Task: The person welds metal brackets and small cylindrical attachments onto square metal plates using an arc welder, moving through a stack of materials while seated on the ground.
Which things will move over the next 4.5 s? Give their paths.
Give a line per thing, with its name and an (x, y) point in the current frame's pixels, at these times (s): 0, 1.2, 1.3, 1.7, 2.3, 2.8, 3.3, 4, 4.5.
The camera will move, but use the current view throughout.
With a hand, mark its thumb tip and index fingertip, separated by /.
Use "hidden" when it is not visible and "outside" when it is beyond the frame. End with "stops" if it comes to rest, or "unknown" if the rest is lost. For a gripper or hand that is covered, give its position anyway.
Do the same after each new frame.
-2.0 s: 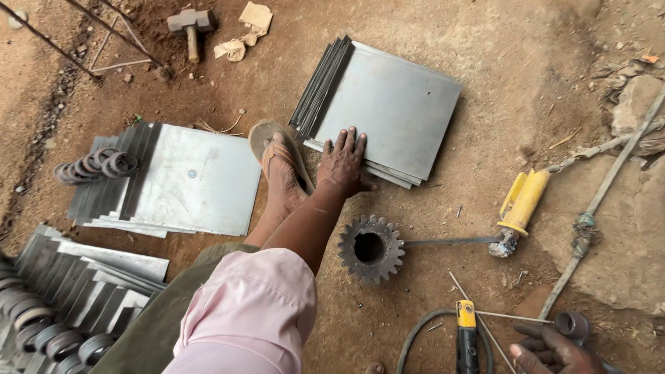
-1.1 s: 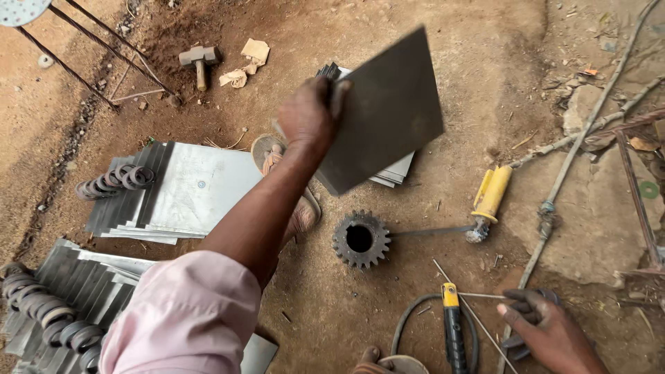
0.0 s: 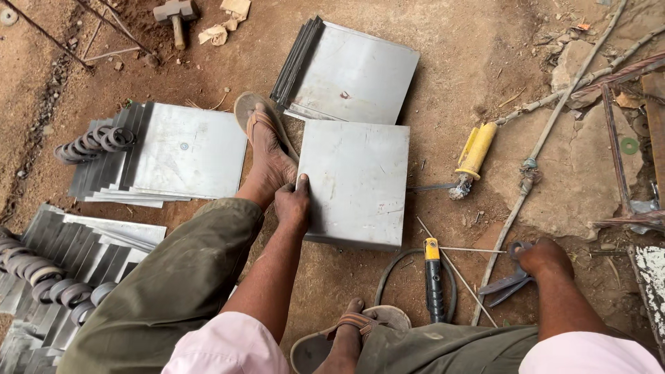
perforated metal bracket with ring end: (513, 274) (359, 274) (361, 264) (391, 275) (382, 255) (365, 242) (364, 242) (361, 241) (352, 231)
left hand: (305, 176)/(303, 187) (362, 291)/(373, 283) (364, 296)/(369, 283) (384, 317)/(388, 299) (376, 289)/(378, 275) (361, 273)/(364, 263) (361, 273)/(364, 265) (356, 272)/(360, 261) (348, 258)/(350, 251)
right hand: (516, 251)/(536, 250) (382, 348)/(380, 319) (384, 327)/(389, 300) (396, 275)/(389, 277) (409, 270)/(410, 268) (405, 266)/(407, 263) (401, 267)/(404, 263) (398, 268)/(401, 263) (420, 262)/(422, 257)

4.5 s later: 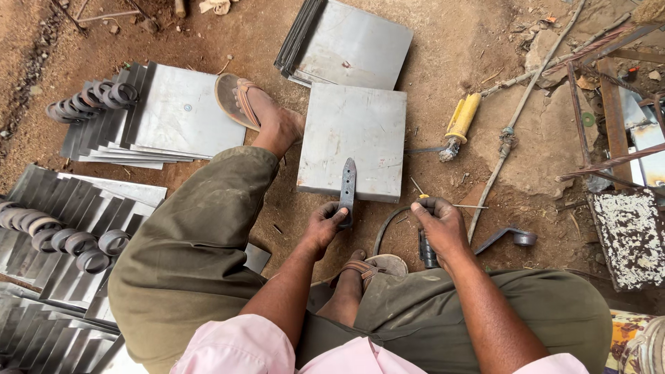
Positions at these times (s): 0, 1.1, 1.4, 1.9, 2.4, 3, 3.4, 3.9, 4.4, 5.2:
yellow and black welding electrode holder: (427, 237) (434, 230) (475, 198) (442, 178) (429, 171) stops
right hand: (413, 206)/(415, 204) (432, 260)/(441, 246) (466, 224)/(479, 212) (425, 195)/(437, 175) (401, 197)/(427, 163) (402, 197)/(426, 162) stops

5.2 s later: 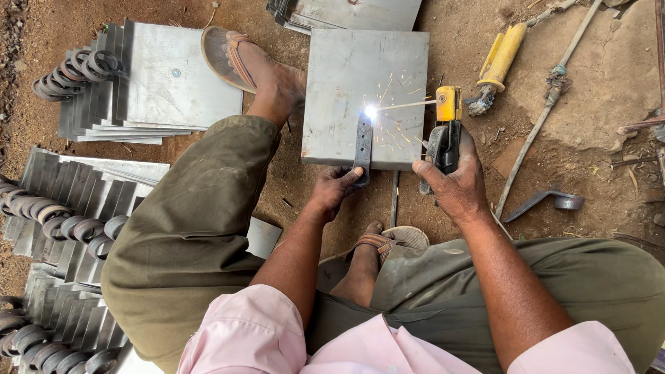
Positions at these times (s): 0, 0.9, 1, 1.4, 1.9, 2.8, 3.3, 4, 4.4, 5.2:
square steel plate with folded edge: (366, 98) (366, 98) (366, 98) (366, 98) (366, 98) (372, 93) (358, 125) (389, 98) (381, 110) (360, 107)
perforated metal bracket with ring end: (364, 146) (365, 148) (364, 148) (365, 148) (365, 148) (369, 142) (359, 167) (389, 145) (379, 152) (359, 151)
yellow and black welding electrode holder: (448, 134) (498, 137) (501, 152) (482, 190) (473, 199) stops
left hand: (359, 170)/(359, 167) (359, 172)/(359, 168) (359, 172)/(359, 168) (335, 174)/(337, 164) (359, 165)/(292, 134) (363, 163)/(299, 129) (346, 185)/(284, 158) (374, 163)/(315, 135) (360, 160)/(301, 139) (320, 140)/(287, 131)
right hand: (417, 164)/(442, 126) (468, 145)/(494, 144) (475, 161)/(504, 163) (449, 191)/(502, 163) (367, 179)/(430, 140) (370, 177)/(436, 142) outside unknown

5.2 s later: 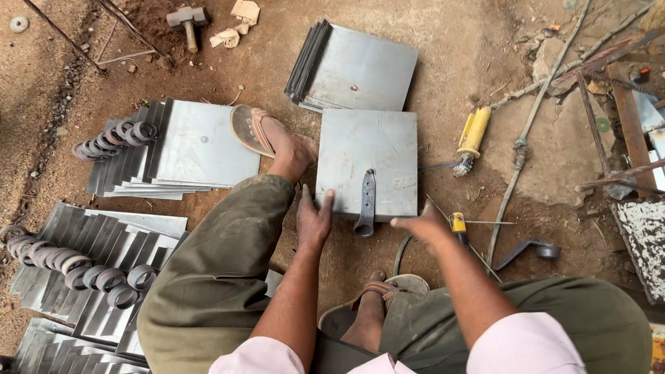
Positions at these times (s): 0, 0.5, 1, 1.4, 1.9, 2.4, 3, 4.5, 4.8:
square steel plate with folded edge: (368, 164) (374, 159) (372, 158) (371, 158) (371, 163) (386, 160) (360, 200) (339, 193) (340, 194)
perforated metal bracket with ring end: (367, 202) (371, 197) (369, 197) (368, 197) (369, 192) (403, 116) (367, 133) (358, 136) (360, 137)
yellow and black welding electrode holder: (460, 235) (460, 235) (460, 235) (460, 235) (460, 235) (460, 235) (459, 244) (399, 164) (400, 163)
left hand: (334, 191)/(302, 183) (368, 227)/(307, 189) (360, 227)/(308, 187) (359, 227)/(308, 187) (332, 191)/(327, 177) (333, 117)/(312, 107) (329, 146)/(313, 138) (318, 190)/(303, 164) (320, 190)/(303, 164)
right hand: (392, 222)/(421, 200) (387, 225)/(421, 206) (396, 213)/(412, 208) (396, 214)/(414, 208) (411, 196)/(426, 172) (463, 124)/(470, 121) (445, 258)/(459, 259) (389, 196)/(409, 145) (390, 195)/(410, 146)

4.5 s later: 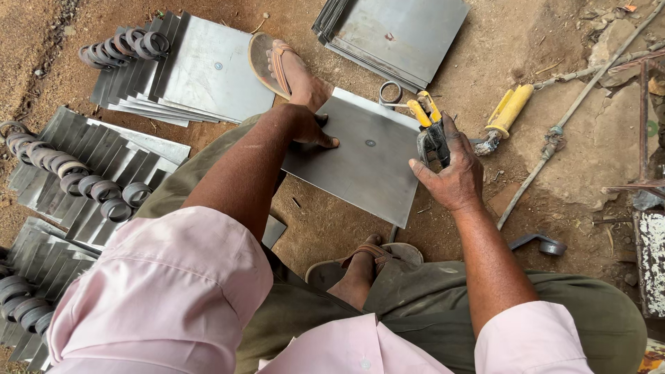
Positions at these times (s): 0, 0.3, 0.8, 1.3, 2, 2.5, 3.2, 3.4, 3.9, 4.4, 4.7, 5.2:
square steel plate with folded edge: (359, 154) (359, 155) (359, 153) (359, 152) (359, 152) (359, 152) (358, 151) (358, 157) (372, 168) (354, 103) (209, 49) (208, 69)
perforated metal bracket with ring end: (390, 95) (392, 96) (392, 93) (391, 92) (391, 93) (391, 94) (390, 92) (390, 96) (392, 99) (317, 28) outside (144, 27)
yellow and black welding electrode holder: (434, 132) (435, 131) (437, 127) (438, 127) (437, 127) (437, 127) (435, 127) (464, 133) (469, 224) (457, 222) (456, 225) (450, 223)
left hand: (338, 147)/(324, 118) (340, 148)/(325, 117) (337, 145)/(322, 116) (339, 146)/(325, 115) (339, 146)/(326, 116) (339, 148)/(324, 116) (337, 146)/(324, 115) (334, 152)/(323, 120) (333, 161)/(307, 124) (285, 110)/(295, 121) (184, 67)/(200, 86) (186, 83)/(197, 95)
right hand: (412, 165)/(447, 113) (413, 165)/(447, 113) (416, 161)/(451, 108) (416, 161)/(450, 107) (417, 163)/(452, 110) (417, 162)/(451, 110) (415, 161)/(449, 109) (423, 157)/(467, 122) (446, 230)/(465, 230) (449, 222)/(465, 229) (450, 221)/(466, 227) (447, 224)/(458, 236)

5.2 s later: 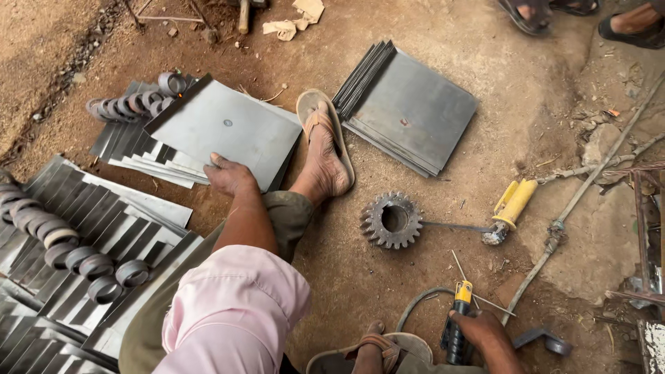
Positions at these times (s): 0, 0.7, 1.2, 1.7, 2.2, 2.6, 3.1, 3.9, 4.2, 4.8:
square steel plate with folded edge: (229, 130) (248, 138) stops
square steel plate with folded edge: (414, 108) (414, 108) (414, 108) (414, 108) (414, 108) (426, 101) (479, 128) (420, 187) (417, 194) (417, 201)
perforated metal bracket with ring end: (173, 85) (184, 107) stops
perforated metal bracket with ring end: (541, 337) (541, 337) (541, 337) (541, 337) (541, 337) (541, 337) (541, 337) (541, 337) (536, 332) (562, 335)
yellow and black welding electrode holder: (458, 317) (471, 324) stops
left hand: (212, 151)/(219, 161) (294, 168)/(247, 149) (370, 367)/(359, 315) (373, 343)/(365, 308) (376, 338)/(368, 310) (380, 330)/(371, 306) (390, 289)/(380, 237) (374, 197)/(367, 202) (373, 195)/(360, 197) (363, 199)/(345, 194)
right hand: (452, 314)/(461, 326) (459, 304)/(477, 309) (617, 351)/(613, 339) (536, 282)/(549, 273) (455, 144)/(463, 157) (451, 145)/(460, 151) (512, 143)/(513, 140) (593, 310)/(593, 309) (554, 331)/(558, 321) (588, 336)/(586, 336)

